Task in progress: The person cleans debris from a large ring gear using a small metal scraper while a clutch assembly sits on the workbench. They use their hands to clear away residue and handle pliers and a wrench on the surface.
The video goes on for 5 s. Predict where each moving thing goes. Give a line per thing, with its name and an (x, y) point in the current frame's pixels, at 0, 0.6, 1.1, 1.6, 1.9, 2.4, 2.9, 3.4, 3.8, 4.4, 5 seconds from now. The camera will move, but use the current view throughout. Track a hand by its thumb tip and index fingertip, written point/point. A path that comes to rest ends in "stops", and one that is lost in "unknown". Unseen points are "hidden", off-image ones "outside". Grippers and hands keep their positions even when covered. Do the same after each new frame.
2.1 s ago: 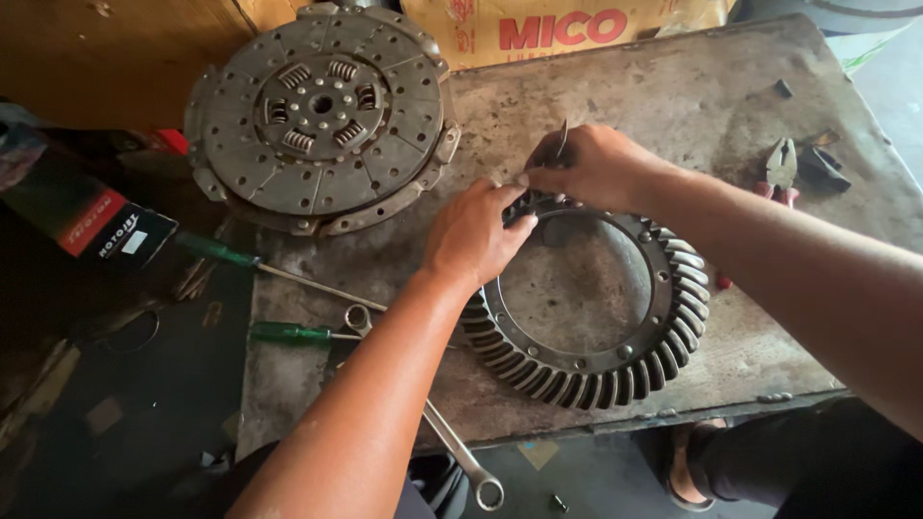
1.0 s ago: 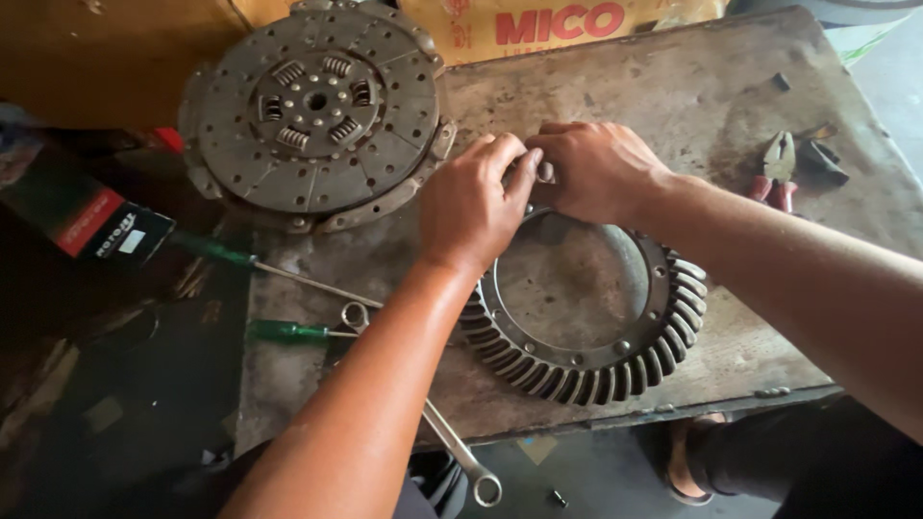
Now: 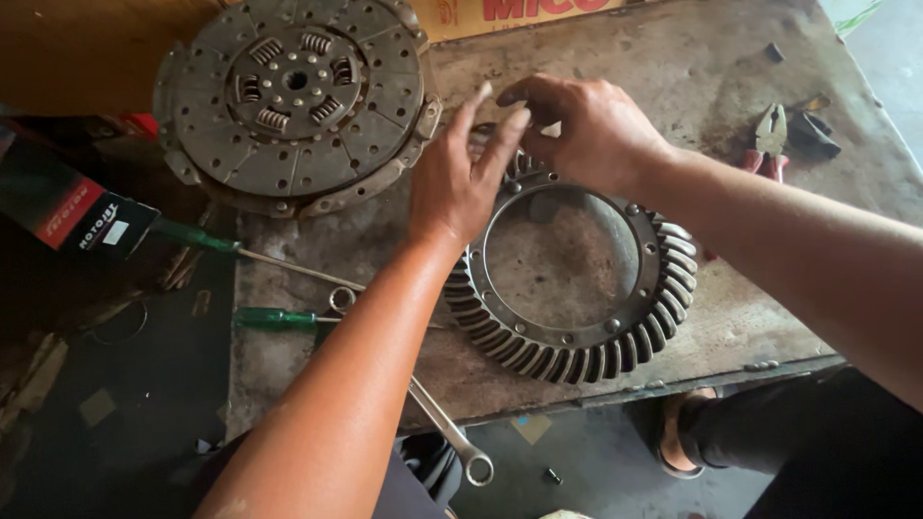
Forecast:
small flat metal scraper blade: (548, 130) (509, 171) (520, 115) (515, 119) (515, 123) (514, 119) (508, 127) (517, 118) (514, 123) stops
left hand: (517, 123)/(485, 88) (486, 110)/(484, 113) (521, 194)/(506, 170) (525, 192)/(509, 171) (524, 195)/(506, 160) (525, 201)/(505, 167) (522, 202)/(504, 168) (526, 203)/(506, 170) (674, 420)/(651, 398) outside/(628, 486) (530, 229)/(499, 196)
right hand: (523, 139)/(510, 97) (511, 192)/(499, 152) (517, 142)/(524, 123) (511, 139)/(519, 118) (511, 155)/(520, 128) (510, 151)/(518, 131) (508, 159)/(515, 137) (511, 150)/(520, 131) (509, 154)/(517, 138) stops

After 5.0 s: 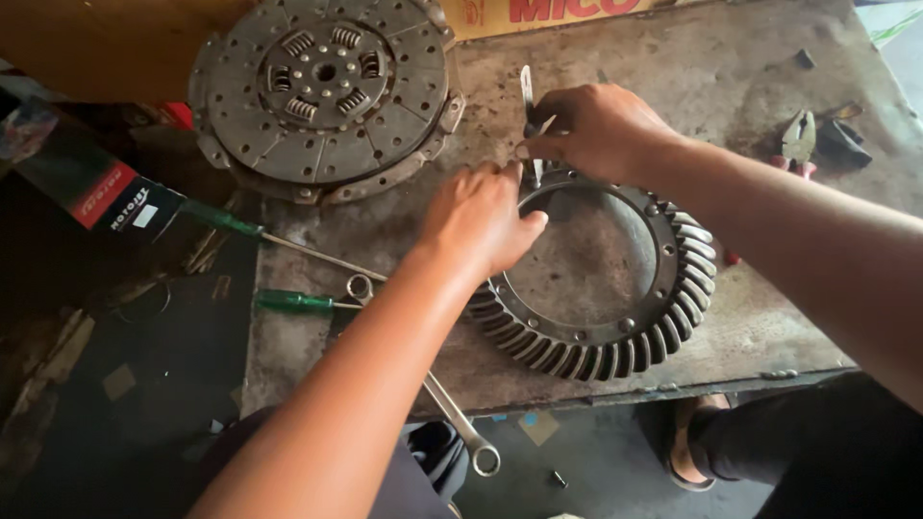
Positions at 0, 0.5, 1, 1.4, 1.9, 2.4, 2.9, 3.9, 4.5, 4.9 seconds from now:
left hand: (546, 219)/(517, 187) (537, 197)/(513, 170) (530, 194)/(522, 152) (531, 195)/(519, 152) (535, 193)/(514, 163) stops

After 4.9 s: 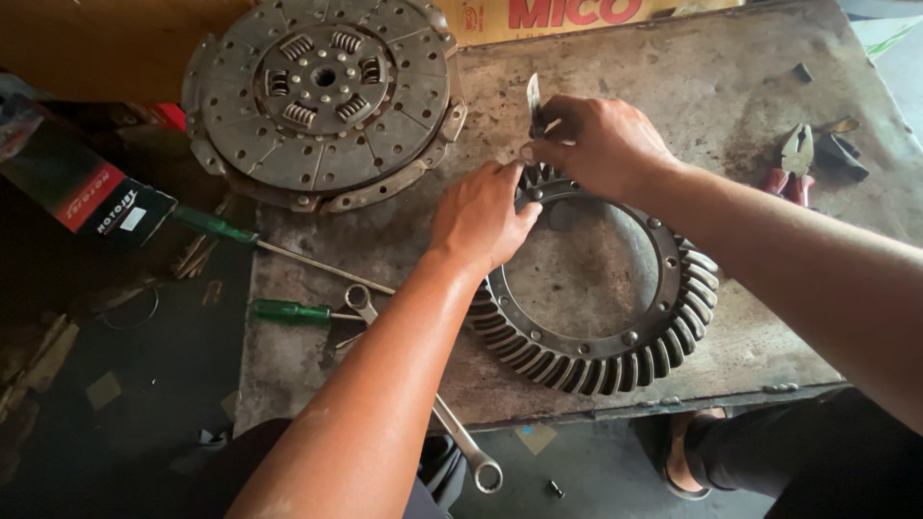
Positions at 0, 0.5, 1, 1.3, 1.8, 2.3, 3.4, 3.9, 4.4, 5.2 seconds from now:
small flat metal scraper blade: (537, 124) (544, 120) (534, 117) (534, 121) (539, 122) (535, 122) (527, 104) (524, 126) (513, 129) (513, 137)
right hand: (530, 149)/(541, 122) (536, 147)/(548, 125) (537, 154)/(540, 127) (532, 153)/(538, 130) (531, 155)/(542, 132) (530, 155)/(543, 134) (523, 138)/(531, 113) (521, 157)/(523, 136) (514, 158)/(514, 141) (512, 170)/(515, 155)

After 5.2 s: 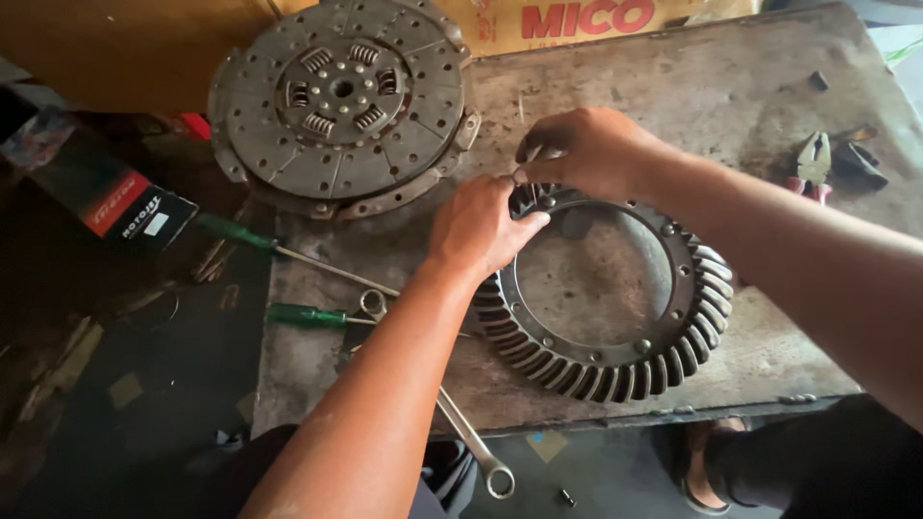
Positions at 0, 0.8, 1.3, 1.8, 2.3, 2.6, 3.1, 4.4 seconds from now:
small flat metal scraper blade: (525, 144) (508, 152) (499, 152) (500, 161) (503, 162) (505, 156) (523, 240) (510, 283)
left hand: (545, 219)/(520, 185) (535, 230)/(500, 196) (526, 218)/(496, 202) (525, 226)/(500, 204) (521, 228)/(505, 207) (520, 229)/(497, 206) (513, 228)/(493, 207) (517, 234)/(490, 205)
right hand: (523, 177)/(527, 163) (514, 184)/(512, 157) (512, 184)/(506, 157) (505, 193)/(501, 166) (505, 189)/(504, 169) (512, 185)/(503, 169) (525, 271)/(519, 257) (529, 312)/(538, 302)

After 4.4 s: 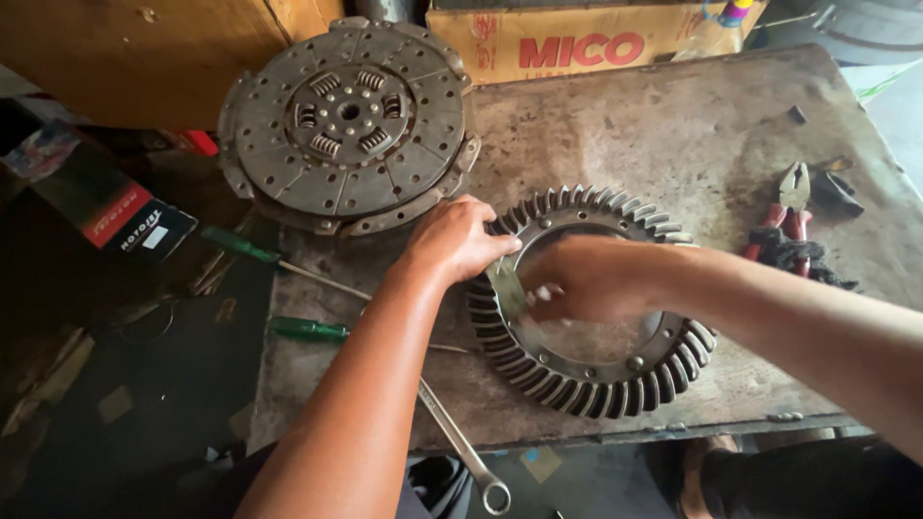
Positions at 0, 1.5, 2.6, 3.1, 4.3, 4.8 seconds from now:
small flat metal scraper blade: (509, 293) (570, 313) (500, 174) (498, 173) (483, 180) (497, 180)
left hand: (516, 245)/(490, 218) (519, 245)/(493, 218) (518, 231)/(496, 219) (519, 215)/(501, 211) (515, 233)/(498, 218) (518, 251)/(484, 246)
right hand: (527, 321)/(536, 311) (552, 340)/(571, 337) (500, 193)/(516, 195) (498, 190)/(505, 185) (489, 194)/(482, 173) (497, 194)/(498, 182)

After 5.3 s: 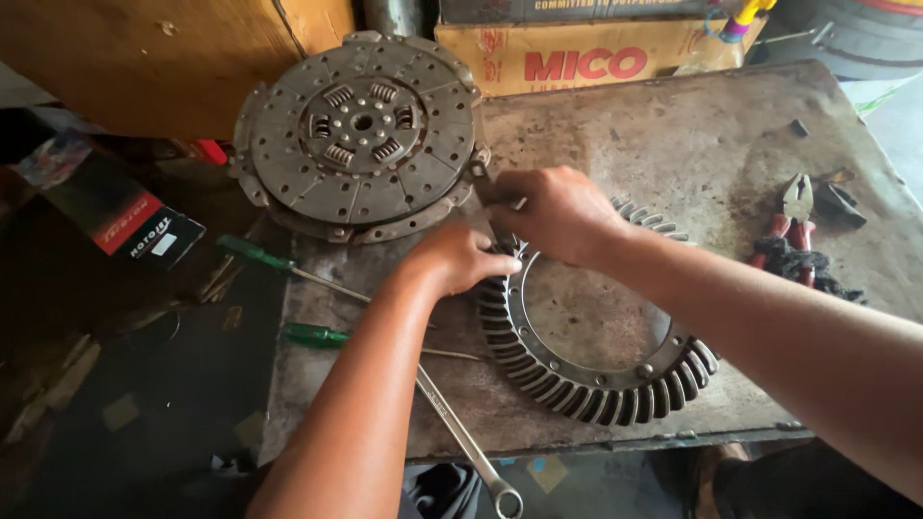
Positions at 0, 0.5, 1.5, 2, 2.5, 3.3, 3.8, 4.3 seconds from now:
small flat metal scraper blade: (490, 202) (502, 221) (636, 147) (605, 160) (590, 177) (604, 167) (592, 178) (602, 154)
left hand: (517, 269)/(489, 260) (512, 277)/(487, 276) (571, 237)/(557, 199) (576, 238)/(569, 211) (592, 224)/(572, 201) (591, 224)/(579, 201) (593, 234)/(576, 207) (592, 237)/(578, 201)
right hand: (494, 215)/(485, 194) (499, 229)/(486, 214) (625, 159)/(631, 160) (599, 177)/(603, 166) (580, 194)/(589, 183) (603, 184)/(595, 167) (588, 178)/(591, 166) (596, 169)/(594, 151)

